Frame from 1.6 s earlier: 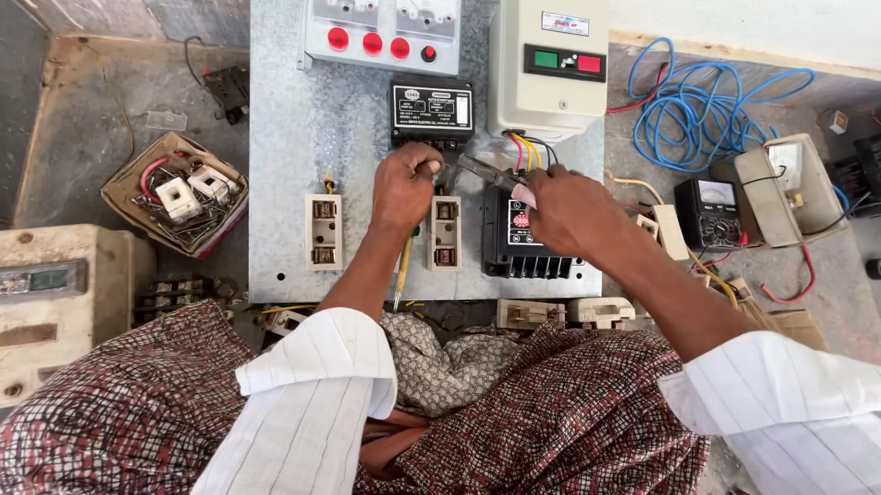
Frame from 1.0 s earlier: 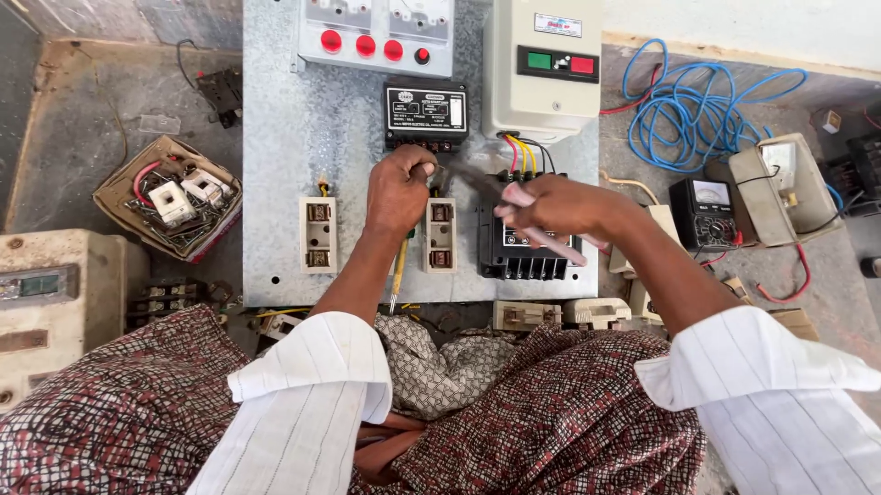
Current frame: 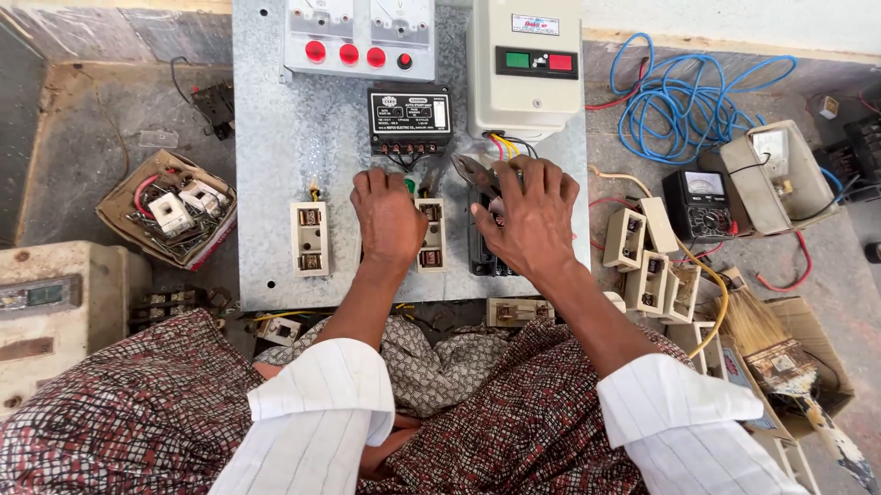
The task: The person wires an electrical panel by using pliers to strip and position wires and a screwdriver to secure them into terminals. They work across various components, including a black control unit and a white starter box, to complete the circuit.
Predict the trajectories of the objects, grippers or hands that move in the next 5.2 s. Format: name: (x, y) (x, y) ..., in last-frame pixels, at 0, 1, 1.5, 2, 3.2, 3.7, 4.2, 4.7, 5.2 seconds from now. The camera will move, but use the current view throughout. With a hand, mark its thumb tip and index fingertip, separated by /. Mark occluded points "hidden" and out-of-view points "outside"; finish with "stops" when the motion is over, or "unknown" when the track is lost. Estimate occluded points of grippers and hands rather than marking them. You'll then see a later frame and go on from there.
green and yellow screwdriver: (409, 193) (458, 183) (518, 159) (510, 164) (505, 168) (505, 170) (513, 161) (532, 133) (500, 107)
left hand: (411, 213)/(399, 184) (457, 160)/(445, 157) (398, 163)/(406, 147) (412, 165)/(410, 165) (414, 164)/(415, 165) (416, 163)/(419, 160) (416, 160)/(418, 156) (411, 165)/(412, 164) (412, 164)/(412, 164)
right hand: (478, 213)/(499, 168) (455, 207)/(467, 160) (522, 148)/(512, 149) (516, 152)/(510, 149) (514, 157)/(507, 157) (512, 158)/(508, 157) (521, 152)/(548, 133) (540, 126)/(598, 104) (492, 99)/(550, 77)

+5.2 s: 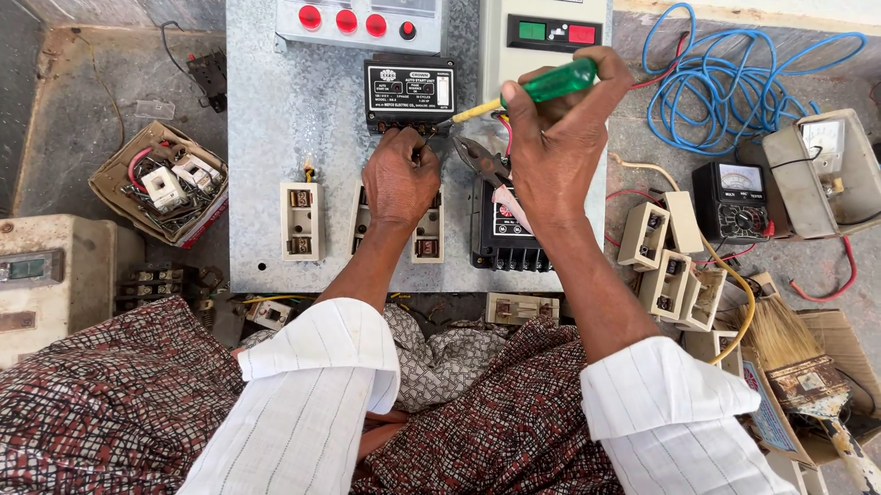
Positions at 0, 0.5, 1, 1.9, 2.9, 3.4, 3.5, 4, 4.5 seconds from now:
green and yellow screwdriver: (512, 98) (490, 85) (472, 90) (454, 98) (468, 104) stops
right hand: (507, 87)/(574, 63) (481, 63)/(552, 26) (461, 58)/(504, 48) (462, 101)/(462, 77) (472, 97)/(490, 75) (472, 102)/(482, 85) (473, 102)/(484, 85) (475, 98)/(485, 83) (485, 99)/(490, 89)

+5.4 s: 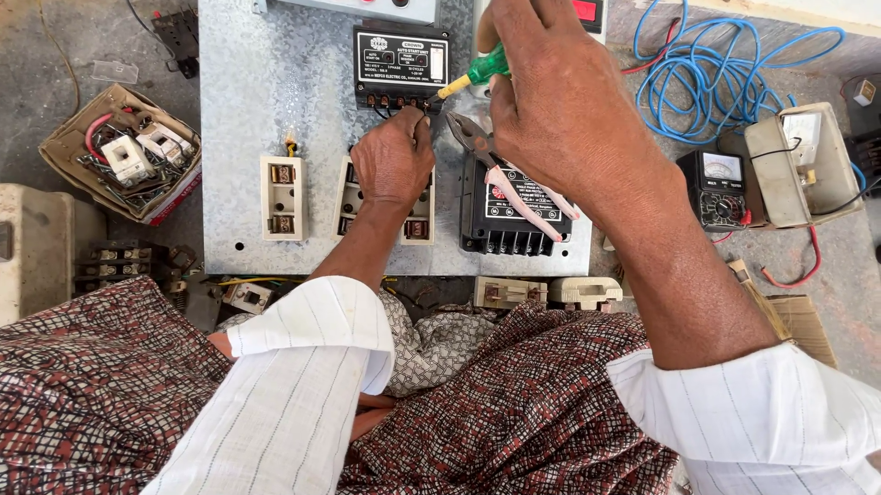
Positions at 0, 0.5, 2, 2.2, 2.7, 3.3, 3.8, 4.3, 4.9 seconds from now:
green and yellow screwdriver: (475, 73) (463, 67) (472, 48) (464, 47) (454, 43) (441, 42) (433, 42) (434, 62) (451, 64)
right hand: (505, 83)/(502, 47) (474, 69)/(480, 25) (466, 27)/outside (459, 40)/outside (452, 13)/outside (432, 6)/outside (420, 8)/outside outside/(464, 37) outside/(485, 22)

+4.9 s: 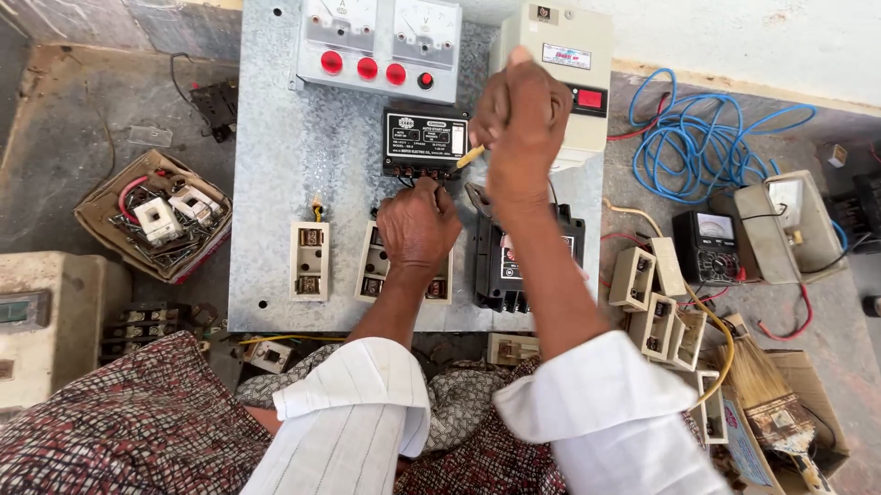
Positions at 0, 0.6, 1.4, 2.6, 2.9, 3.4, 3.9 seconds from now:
green and yellow screwdriver: (482, 144) (498, 144) (500, 146) (472, 140) (479, 146) (471, 164) (470, 178)
left hand: (440, 193)/(435, 196) (427, 201)/(422, 190) (430, 195)/(427, 190) (436, 201)/(426, 183) (439, 205)/(426, 181) (437, 210)/(419, 180) (432, 207)/(425, 188)
right hand: (520, 63)/(513, 111) (526, 60)/(523, 123) (564, 75)/(532, 117) (464, 55)/(479, 106) (462, 114)/(494, 109) (457, 142)/(457, 112) (466, 152)/(499, 140)

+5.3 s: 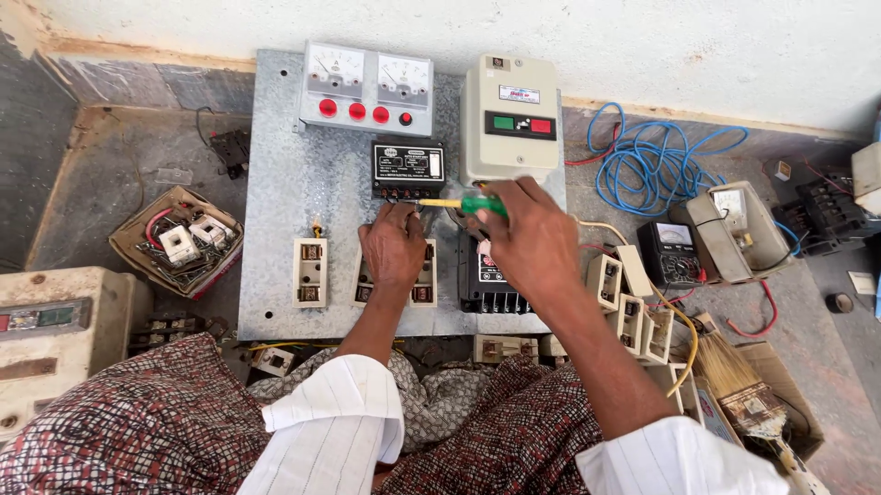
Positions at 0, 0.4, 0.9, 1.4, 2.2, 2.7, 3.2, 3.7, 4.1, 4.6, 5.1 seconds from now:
green and yellow screwdriver: (465, 205) (473, 231) (455, 252) (431, 256) stops
right hand: (485, 214)/(489, 197) (494, 251)/(492, 228) (472, 275)/(473, 252) (425, 224)/(414, 210) (438, 228)/(424, 209) (424, 218)/(434, 222) (426, 223)/(423, 219) (427, 207)/(441, 217) (425, 222)/(427, 216) (454, 196)/(460, 195) (430, 223)/(431, 219)

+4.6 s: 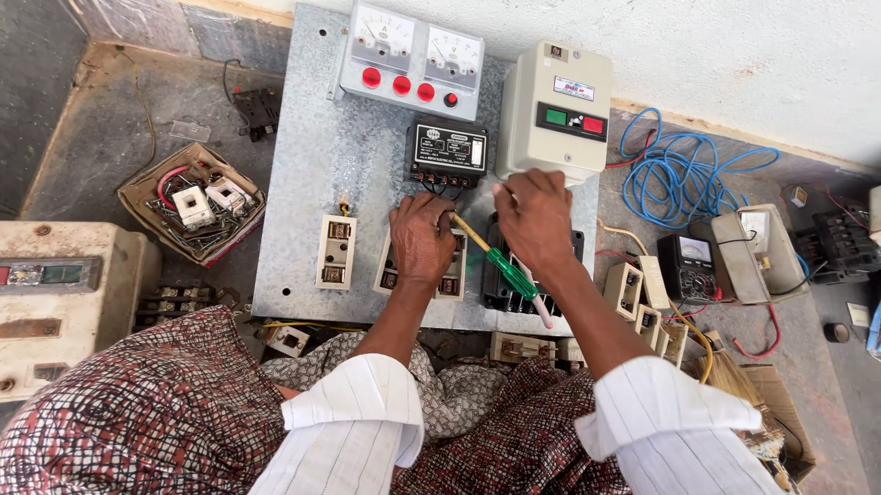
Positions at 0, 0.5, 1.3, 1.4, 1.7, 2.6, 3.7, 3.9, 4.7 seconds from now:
pliers with pink handles: (520, 264) (527, 256) (536, 245) (536, 239) (552, 244) (536, 222) (533, 215) (535, 212) (542, 231)
right hand: (500, 192)/(505, 191) (471, 217)/(472, 213) (506, 239)/(533, 225) (516, 232)/(534, 222) (533, 213)/(548, 209) (552, 232)/(544, 196) (546, 232)/(545, 213) (559, 222)/(553, 194) (538, 247)/(552, 239)

